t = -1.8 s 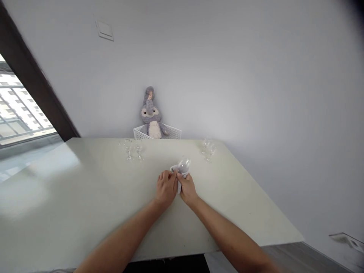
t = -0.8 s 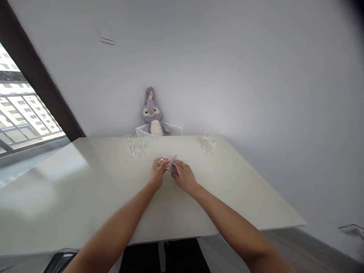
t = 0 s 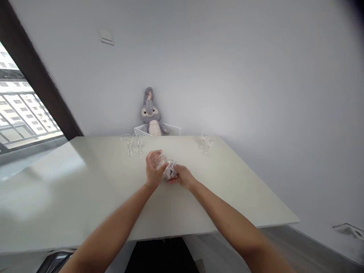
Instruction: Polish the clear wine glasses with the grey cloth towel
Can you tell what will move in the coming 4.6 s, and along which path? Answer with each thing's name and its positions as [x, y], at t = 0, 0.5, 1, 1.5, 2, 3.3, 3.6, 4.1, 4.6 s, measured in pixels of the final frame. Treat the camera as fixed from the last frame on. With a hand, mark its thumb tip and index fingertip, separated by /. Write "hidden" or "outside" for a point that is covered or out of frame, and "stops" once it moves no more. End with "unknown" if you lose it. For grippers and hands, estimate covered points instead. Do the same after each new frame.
grey cloth towel: [171, 171] [170, 184] [170, 184] [170, 184] [166, 184] [169, 174] [169, 174] [172, 174] [172, 178]
clear wine glass: [160, 161] [176, 167] [213, 152] [207, 148] stops
clear wine glass: [139, 143] [139, 143] [139, 143] [139, 143] [139, 143] [165, 166] [167, 168] [170, 170] [171, 169]
left hand: [168, 163]/[156, 152] [181, 178]/[173, 158] [162, 158]/[162, 154] [138, 154]/[138, 153] [132, 145]/[138, 144] [170, 167]/[171, 159] [167, 163]/[170, 161] [166, 163]/[171, 162] [168, 164]/[174, 162]
right hand: [174, 164]/[169, 171] [176, 166]/[177, 168] [210, 156]/[210, 159] [200, 164]/[199, 166] [170, 177]/[170, 179] [175, 169]/[173, 171] [171, 176]/[169, 176] [170, 176]/[170, 175] [173, 170]/[172, 172]

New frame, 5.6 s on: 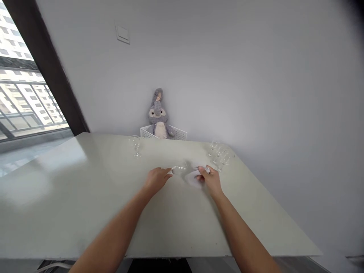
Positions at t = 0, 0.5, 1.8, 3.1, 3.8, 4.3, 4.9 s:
grey cloth towel: [195, 177] [187, 175] [179, 179] [177, 191] [177, 191] [170, 193] [179, 189]
clear wine glass: [178, 171] [183, 177] [167, 169] [208, 167] [231, 170] stops
left hand: [171, 174]/[172, 171] [179, 185]/[179, 183] [172, 168]/[165, 164] [185, 185]/[180, 168] [173, 171]/[171, 165] [138, 163]/[139, 163] [128, 148]/[136, 146]
right hand: [200, 167]/[197, 171] [188, 175]/[183, 175] [176, 190]/[174, 182] [197, 171]/[196, 171] [228, 174]/[227, 178] [172, 206]/[171, 186] [178, 175]/[179, 179]

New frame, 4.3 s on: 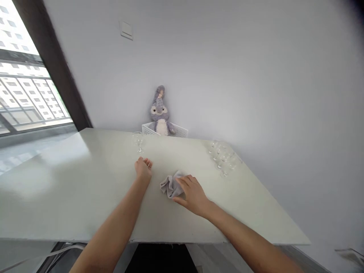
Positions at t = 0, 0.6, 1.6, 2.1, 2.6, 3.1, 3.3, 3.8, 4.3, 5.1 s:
grey cloth towel: [172, 186] [181, 183] [193, 177] [183, 177] [181, 184] [180, 178] [177, 179] [178, 175] [176, 173] [183, 171]
clear wine glass: [139, 142] [140, 142] [180, 165] [174, 163] [175, 163] [176, 164] [174, 168] [175, 166] [174, 166] [178, 165]
left hand: [142, 158]/[142, 158] [131, 143]/[139, 142] [180, 166]/[178, 162] [175, 163]/[174, 159] [178, 167]/[179, 158] [180, 169]/[181, 159] [173, 162]/[177, 161] [178, 167]/[179, 161] [175, 163]/[177, 160] [175, 167]/[178, 161]
right hand: [175, 197]/[174, 180] [180, 170]/[181, 173] [192, 162]/[193, 161] [178, 175]/[178, 162] [181, 172]/[179, 168] [187, 165]/[182, 168] [174, 180]/[175, 177] [178, 174]/[177, 172] [177, 174]/[176, 171] [185, 165]/[184, 166]

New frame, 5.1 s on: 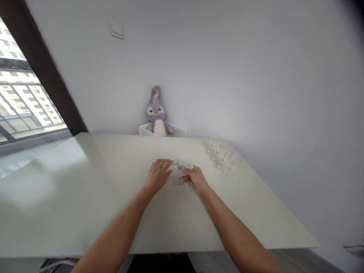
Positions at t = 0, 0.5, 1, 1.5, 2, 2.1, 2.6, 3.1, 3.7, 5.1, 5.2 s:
grey cloth towel: [180, 174] [185, 165] [183, 171] [184, 169] [181, 170] [177, 177] [172, 179] [180, 167] [170, 204] stops
clear wine glass: [174, 168] [176, 166] [179, 173] [180, 162] [174, 163] [171, 166] [164, 166] [164, 163] [166, 170] [209, 162] [217, 166]
left hand: [171, 170]/[174, 163] [165, 168]/[167, 165] [174, 176]/[176, 174] [175, 172]/[176, 165] [176, 168]/[171, 160] [175, 166]/[170, 160] [165, 161]/[168, 159] [167, 164]/[162, 159] [174, 173]/[161, 158] [177, 179]/[176, 167] [177, 178]/[176, 167]
right hand: [181, 168]/[181, 169] [190, 167]/[187, 162] [185, 168]/[180, 167] [191, 163]/[181, 163] [177, 173]/[178, 170] [175, 176]/[176, 171] [173, 183]/[172, 179] [180, 171]/[179, 166] [170, 181]/[169, 183] [203, 168]/[204, 172] [210, 173]/[211, 178]

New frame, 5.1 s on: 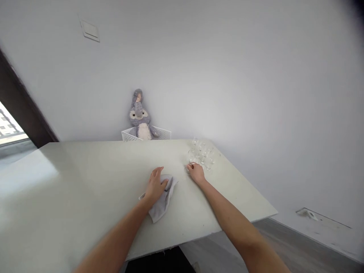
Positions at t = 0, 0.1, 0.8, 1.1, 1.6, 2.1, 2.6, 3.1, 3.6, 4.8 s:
grey cloth towel: [161, 199] [161, 199] [161, 199] [162, 199] [165, 184] [167, 155] [116, 183] [176, 192] [180, 206] [176, 210]
clear wine glass: [193, 159] [200, 162] [216, 170] [215, 168] [215, 168] [215, 168] [215, 168] [215, 168] [218, 172] [229, 170]
left hand: [165, 179]/[164, 168] [165, 179]/[164, 168] [165, 178]/[163, 168] [163, 176]/[160, 168] [154, 170]/[148, 162] [173, 186]/[171, 175] [173, 197]/[170, 181] [171, 178]/[175, 173] [181, 193]/[183, 192] [208, 164]/[206, 162]
right hand: [189, 166]/[190, 170] [195, 170]/[196, 174] [214, 179]/[217, 182] [202, 194]/[203, 199] [164, 184]/[166, 173] [166, 153]/[171, 150] [113, 185]/[112, 175] [174, 194]/[171, 182] [219, 177]/[222, 172] [224, 172]/[224, 169]

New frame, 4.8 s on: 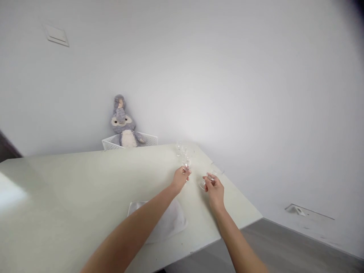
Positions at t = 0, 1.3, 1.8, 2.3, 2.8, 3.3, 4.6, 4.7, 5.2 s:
clear wine glass: [187, 167] [134, 176] [108, 169] [103, 170] [93, 179] [81, 169] [78, 167] stops
clear wine glass: [211, 177] [154, 173] [161, 164] [152, 173] [148, 180] [109, 189] [67, 173] stops
left hand: [191, 171]/[190, 169] [137, 185]/[137, 178] [118, 177]/[124, 171] [113, 176]/[112, 175] [103, 182]/[101, 181] [91, 172]/[90, 170] [86, 187]/[76, 184] [84, 187]/[74, 185] [111, 183]/[106, 179]
right hand: [206, 179]/[207, 176] [153, 180]/[155, 177] [162, 169]/[162, 168] [153, 177]/[153, 180] [147, 188]/[148, 185] [114, 200]/[116, 195] [195, 175]/[195, 173] [194, 171]/[196, 166] [186, 169]/[185, 162]

